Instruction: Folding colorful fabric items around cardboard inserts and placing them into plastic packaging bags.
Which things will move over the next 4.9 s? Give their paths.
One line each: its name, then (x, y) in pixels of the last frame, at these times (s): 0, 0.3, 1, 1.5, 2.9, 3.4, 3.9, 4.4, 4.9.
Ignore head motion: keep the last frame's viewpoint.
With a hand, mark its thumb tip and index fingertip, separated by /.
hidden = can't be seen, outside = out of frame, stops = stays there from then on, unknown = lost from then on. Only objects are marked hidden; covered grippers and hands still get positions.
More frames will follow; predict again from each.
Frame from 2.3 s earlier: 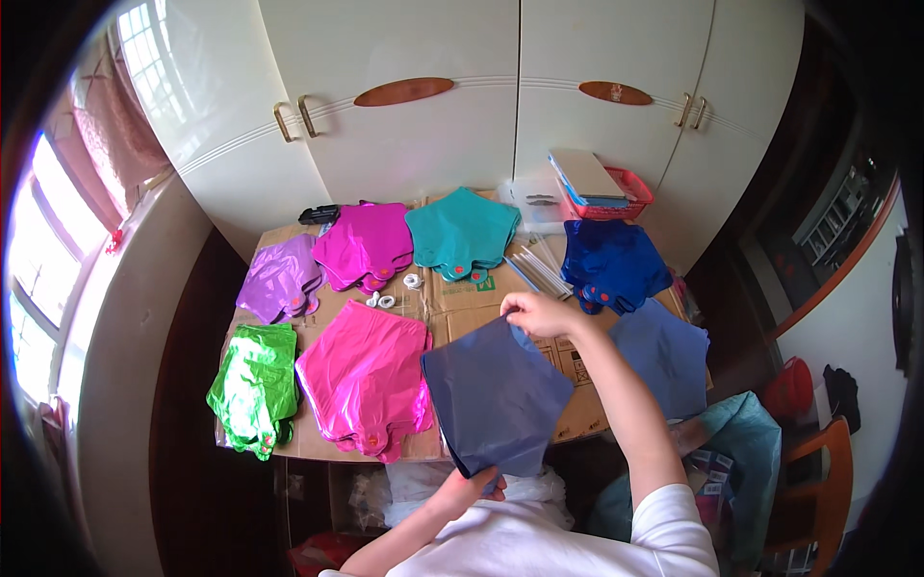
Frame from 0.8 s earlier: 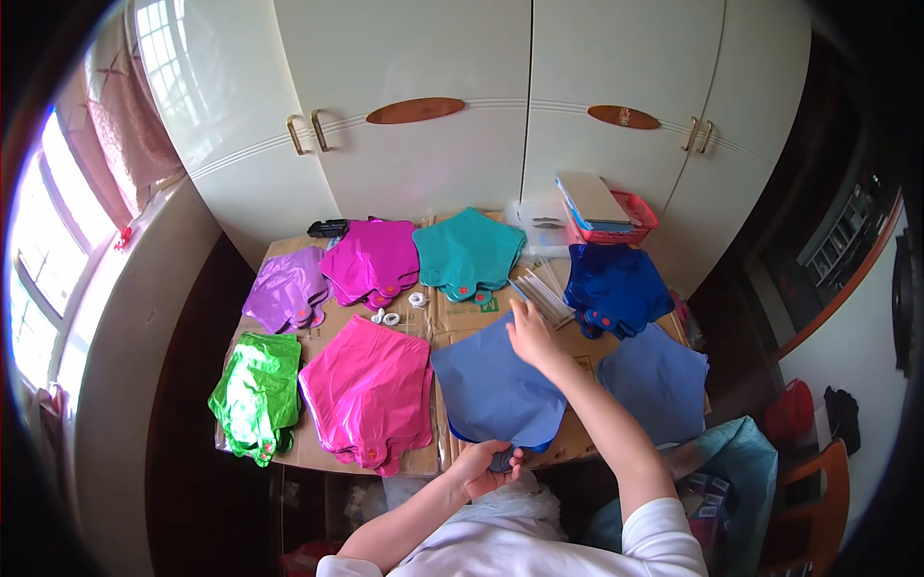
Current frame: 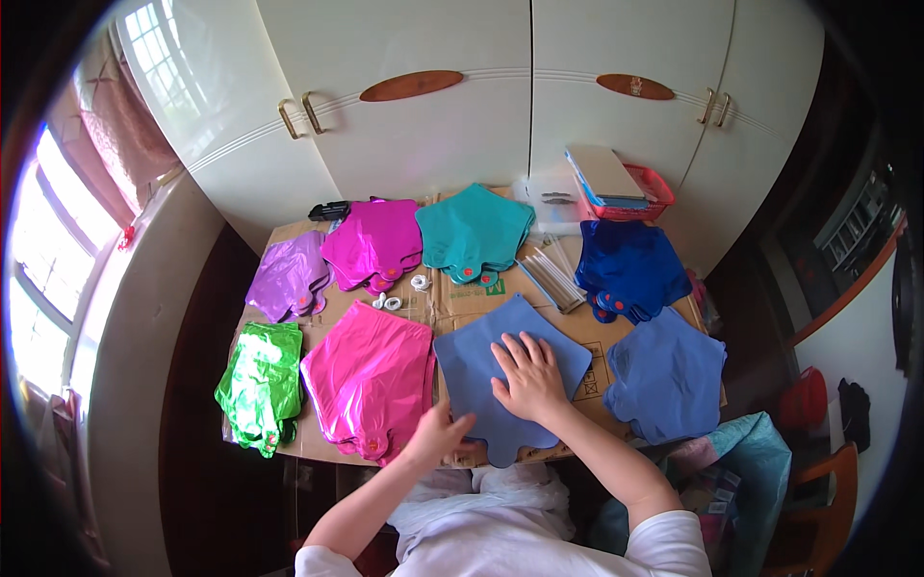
blue and pink foil star balloon bundle: (505, 378) (508, 377) (517, 380) (523, 380) (523, 381) (523, 379) (524, 374) (524, 371) (506, 376)
left hand: (474, 417)/(469, 415) (463, 375)/(440, 371) (473, 383)/(459, 381) (491, 397)/(488, 385) (490, 406)/(494, 346) unknown
right hand: (497, 379)/(499, 344) (495, 380)/(496, 344) (489, 382)/(487, 339) (498, 365)/(497, 343) (518, 354)/(520, 353) (516, 359)/(521, 341) (497, 410)/(503, 378) (492, 431)/(503, 381) (500, 448)/(505, 391)

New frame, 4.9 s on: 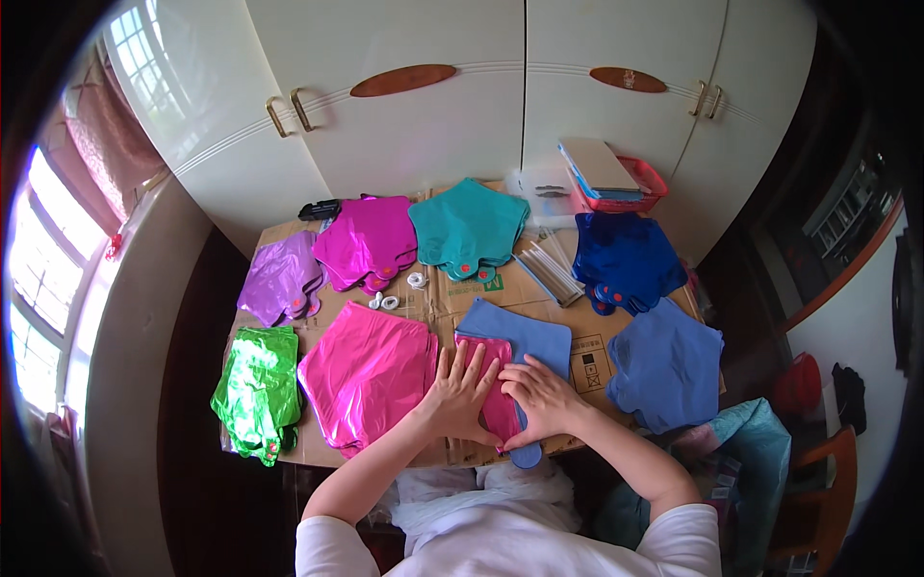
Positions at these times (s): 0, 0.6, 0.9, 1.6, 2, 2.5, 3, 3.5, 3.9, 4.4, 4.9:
blue and pink foil star balloon bundle: (508, 372) (512, 372) (516, 377) (520, 374) (513, 365) (504, 355) (500, 357) (500, 358) (495, 345) (506, 362) (515, 372)
left hand: (499, 439)/(494, 360) (496, 423)/(495, 348) (498, 429)/(503, 356) (503, 435)/(509, 358) (511, 418)/(510, 342) (505, 390)/(494, 351) (477, 345)/(471, 342) (476, 349)/(469, 344) (525, 383)/(535, 353) (514, 359)/(508, 307) (517, 372)/(502, 304)
right hand: (505, 444)/(508, 387) (506, 428)/(508, 381) (527, 343)/(545, 318) (549, 382)/(578, 337) (551, 366)/(553, 336) (519, 389)/(519, 363) (520, 396)/(516, 372) (520, 397)/(513, 373) (521, 398)/(517, 376) (519, 400)/(514, 375) (532, 349)/(525, 335)

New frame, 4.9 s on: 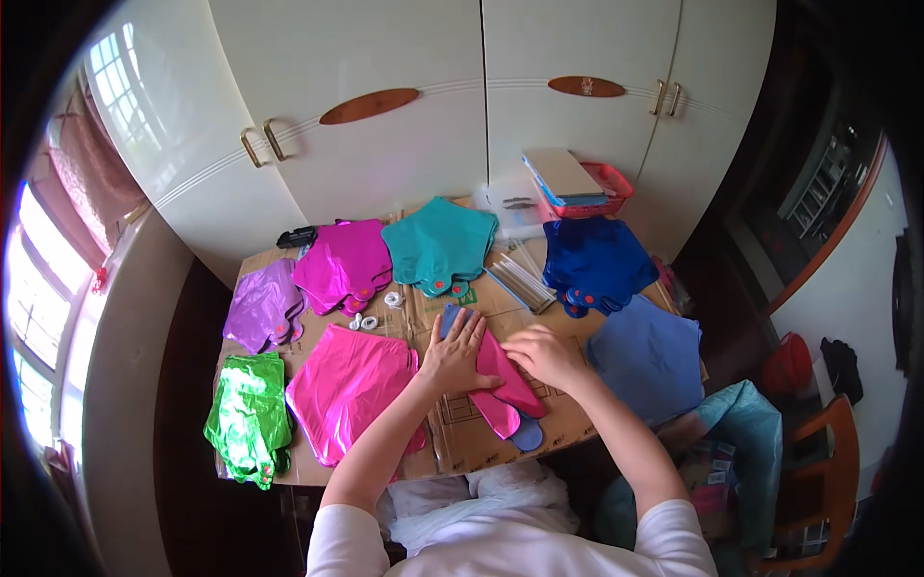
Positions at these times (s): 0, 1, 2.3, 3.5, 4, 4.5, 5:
blue and pink foil star balloon bundle: (497, 381) (500, 381) (483, 369) (487, 376) (508, 399) (512, 407) (515, 409)
right hand: (511, 357)/(503, 344) (542, 421)/(529, 405) (503, 404)/(493, 391) (503, 403)/(504, 372) (496, 408)/(498, 387) (528, 376)/(514, 368) (517, 379)/(503, 372)

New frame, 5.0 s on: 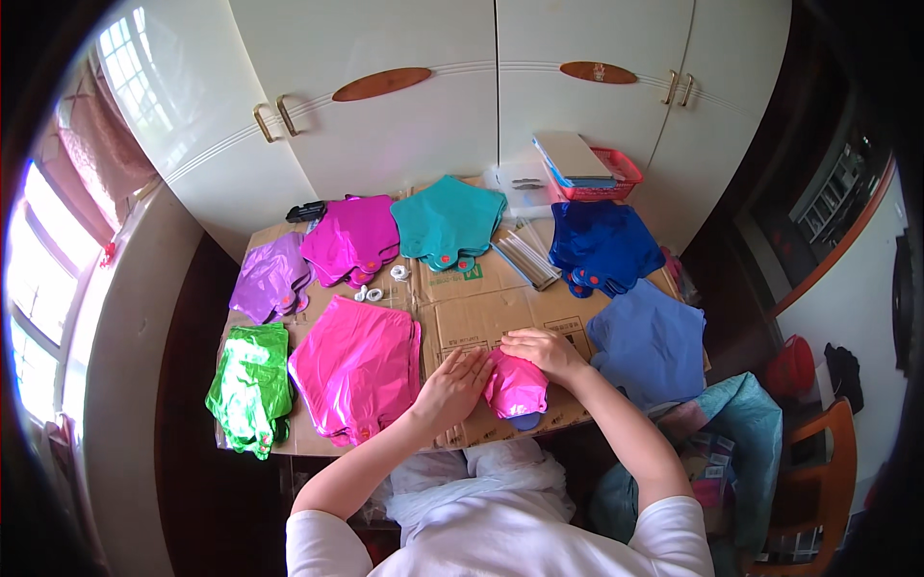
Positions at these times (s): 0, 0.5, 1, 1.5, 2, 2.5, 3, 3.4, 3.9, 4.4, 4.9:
blue and pink foil star balloon bundle: (515, 385) (507, 385) (505, 385) (506, 386) (506, 386) (507, 386) (508, 385) (508, 387) (508, 437) (484, 401) (485, 399)
left hand: (476, 387)/(489, 359) (463, 376)/(463, 359) (457, 367)/(461, 357) (457, 383)/(464, 364) (485, 397)/(473, 360) (493, 411)/(479, 362) (495, 422)/(492, 372) (496, 429)/(490, 373) (475, 463)/(492, 442) (457, 410)/(460, 413) (460, 414)/(455, 421)

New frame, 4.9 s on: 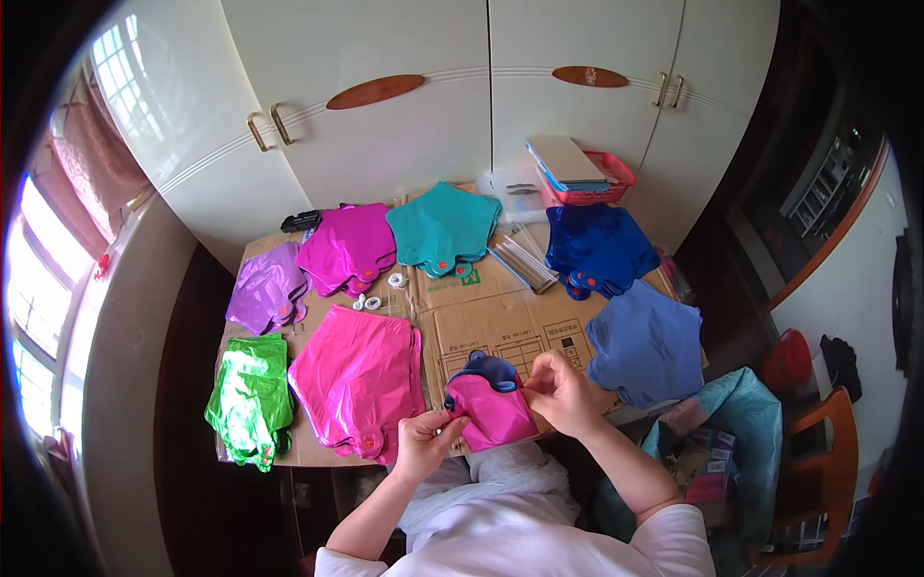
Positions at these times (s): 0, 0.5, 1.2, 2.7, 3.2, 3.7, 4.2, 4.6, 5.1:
blue and pink foil star balloon bundle: (488, 404) (487, 401) (496, 388) (498, 386) (497, 391) (495, 390) (496, 390) (500, 403) (503, 405)
left hand: (464, 420)/(459, 427) (461, 414)/(458, 420) (464, 386)/(464, 379) (472, 391)/(473, 386) (467, 403)/(469, 397) (470, 403)/(470, 395) (484, 416)/(484, 365) (499, 326)/(505, 308) (516, 280)/(523, 268)
right hand: (518, 388)/(523, 382) (513, 395)/(512, 385) (512, 371)/(514, 374) (498, 361)/(490, 344) (500, 366)/(498, 357) (501, 397)/(493, 360) (495, 401)/(490, 363) (497, 439)/(498, 384) (501, 438)/(500, 387)

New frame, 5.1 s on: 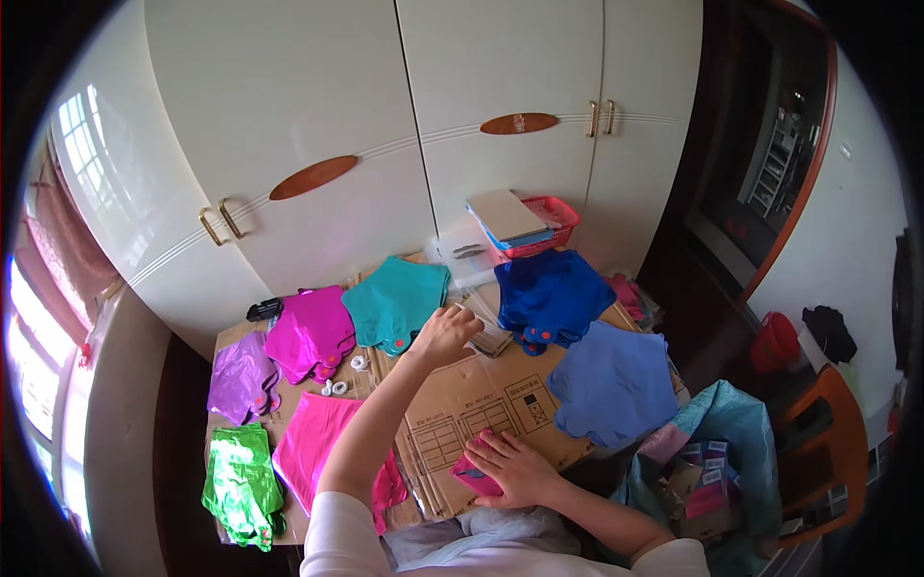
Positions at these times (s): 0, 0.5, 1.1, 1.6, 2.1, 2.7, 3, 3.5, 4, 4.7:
blue and pink foil star balloon bundle: (478, 467) (477, 467) hidden hidden (478, 466) (477, 466) (477, 466) (477, 467) (479, 468) (460, 441)
cardboard insert: hidden hidden hidden hidden hidden hidden hidden (450, 353) (439, 353) (439, 454)
left hand: (473, 346)/(477, 333) (481, 370)/(482, 367) (459, 360)/(463, 358) (468, 370)/(462, 353) (476, 371)/(471, 345) (468, 371)/(469, 354) (468, 372)/(468, 356) (462, 374)/(461, 363) (440, 377)/(446, 369) (427, 502)/(420, 488)

